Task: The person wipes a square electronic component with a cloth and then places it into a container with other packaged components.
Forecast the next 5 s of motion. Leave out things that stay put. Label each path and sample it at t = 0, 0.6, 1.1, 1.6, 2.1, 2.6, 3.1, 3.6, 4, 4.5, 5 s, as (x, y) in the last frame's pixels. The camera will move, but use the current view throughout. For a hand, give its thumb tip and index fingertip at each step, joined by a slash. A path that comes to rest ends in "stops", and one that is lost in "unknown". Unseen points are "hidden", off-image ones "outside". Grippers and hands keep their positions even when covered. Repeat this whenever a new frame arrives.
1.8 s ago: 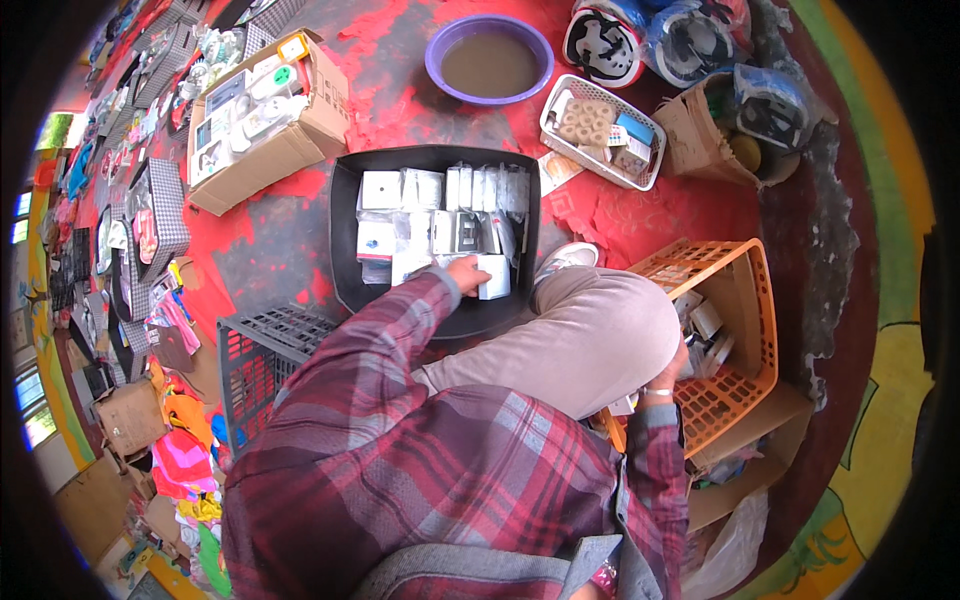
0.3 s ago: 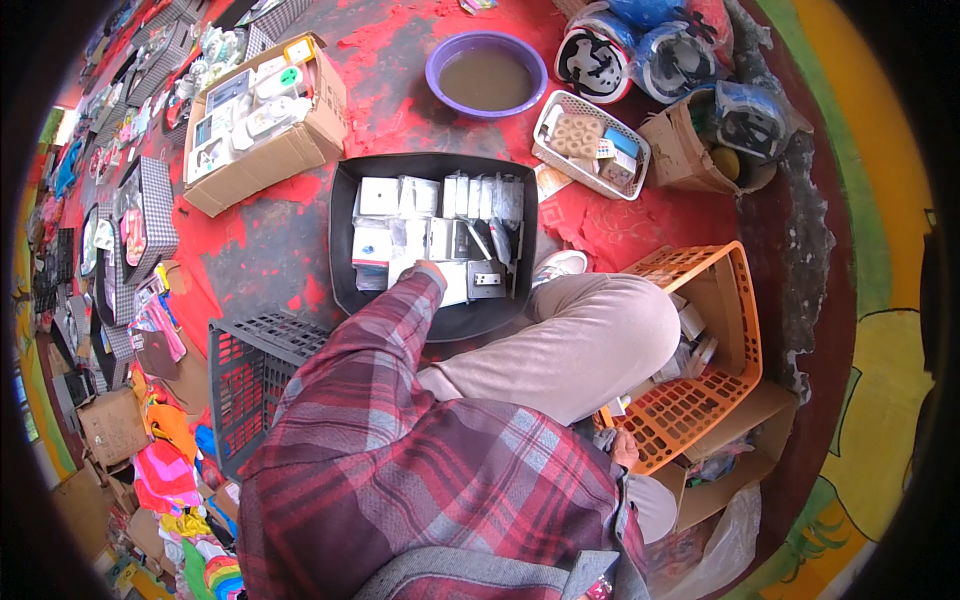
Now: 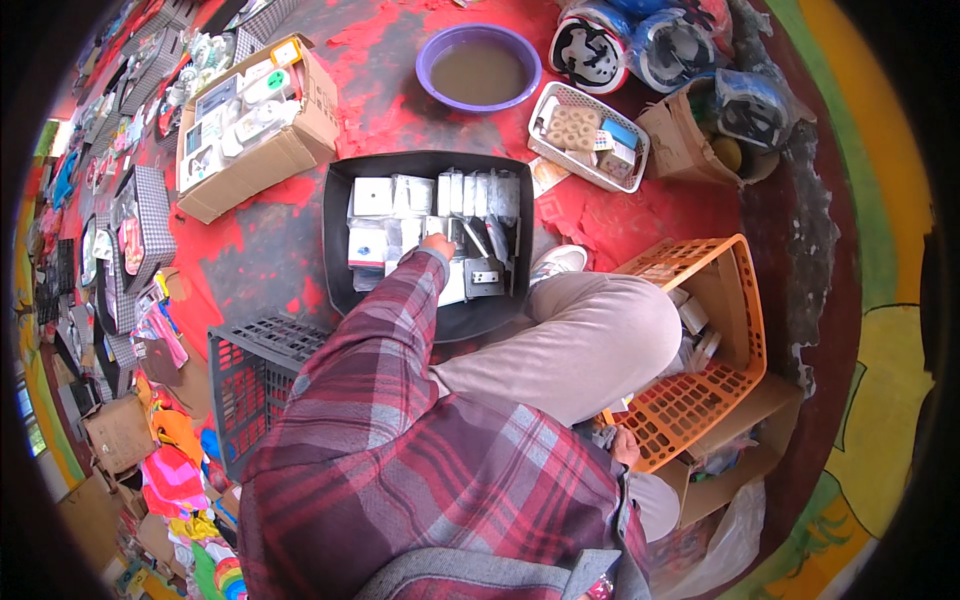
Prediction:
white packet with blue logo and red stripe: (366, 247) (405, 278) stops
bagged patterned switch plate: (444, 193) (444, 193) (444, 193) (444, 193) (444, 193) (444, 193) (444, 193) (443, 188) (430, 194) (342, 217) (380, 231)
left hand: (454, 244)/(444, 244) (401, 256)/(394, 256) (378, 286)/(377, 278) (380, 284)/(380, 264) (378, 288)/(372, 264) (376, 275)/(369, 261) (428, 245)/(421, 243) (442, 206)/(427, 198) (428, 209)/(421, 201) (340, 238)/(332, 226) (372, 260)/(367, 250)

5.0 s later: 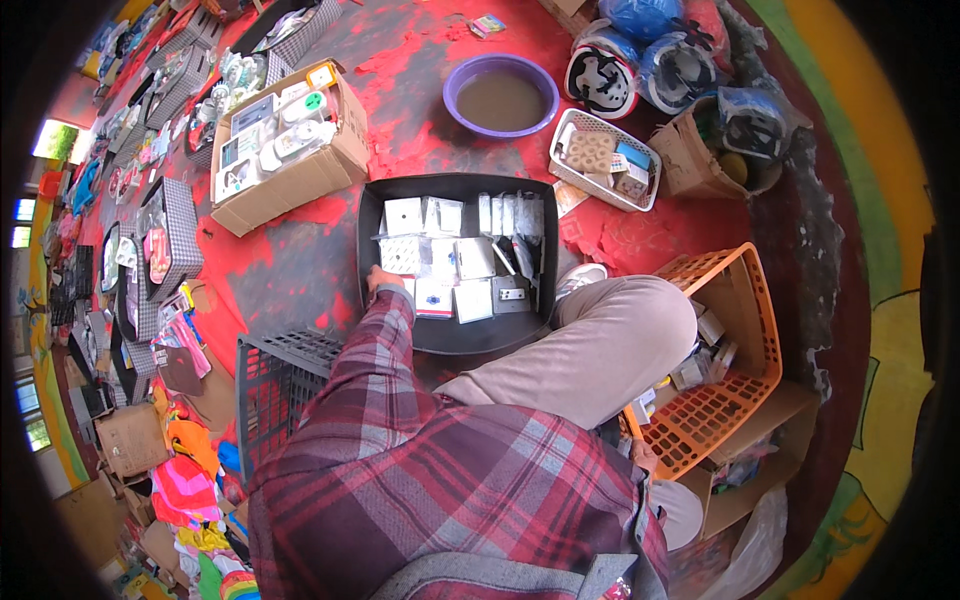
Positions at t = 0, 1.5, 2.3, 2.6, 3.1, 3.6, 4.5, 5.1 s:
bagged white square component: (485, 213) (462, 220) (461, 220) (461, 222) (455, 223) (455, 219) hidden hidden
bagged patterned switch plate: (497, 214) (497, 214) (497, 214) (497, 214) (497, 214) (490, 213) (471, 215) (461, 222)
left hand: (393, 284)/(388, 274) (466, 232)/(449, 232) (452, 235)/(450, 222) (439, 245)/(422, 222) (452, 238)/(448, 236) (489, 230)/(470, 237) (465, 227)/(455, 215) (454, 234)/(443, 223)

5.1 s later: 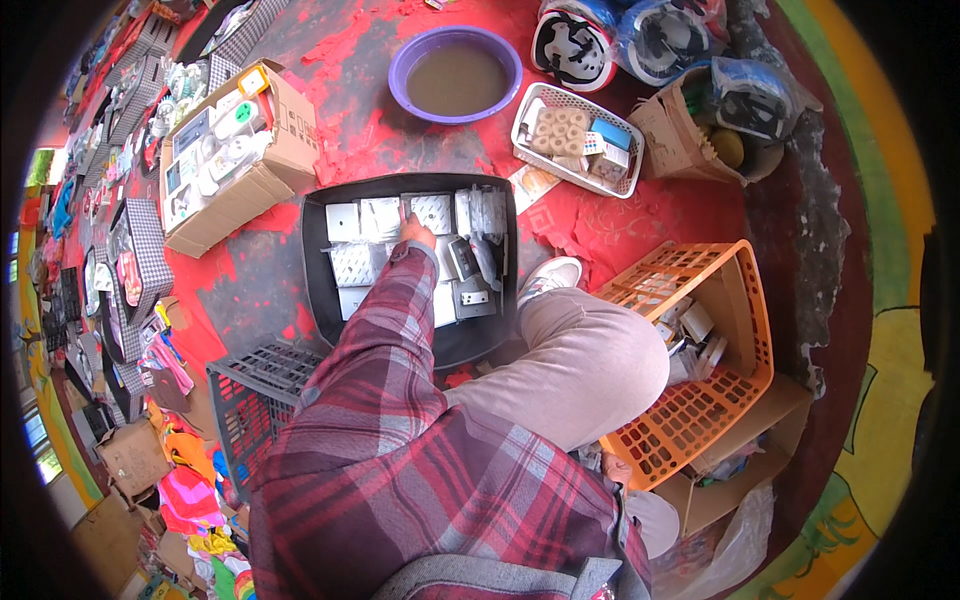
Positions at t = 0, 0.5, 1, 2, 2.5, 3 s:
bagged white square component: (462, 211) (460, 210) (459, 204) (402, 221) stops
left hand: (425, 226)/(414, 214) (461, 221)/(440, 216) (465, 215)/(453, 210) (378, 210)/(361, 196) (370, 220)/(350, 198) (381, 221)/(368, 191)

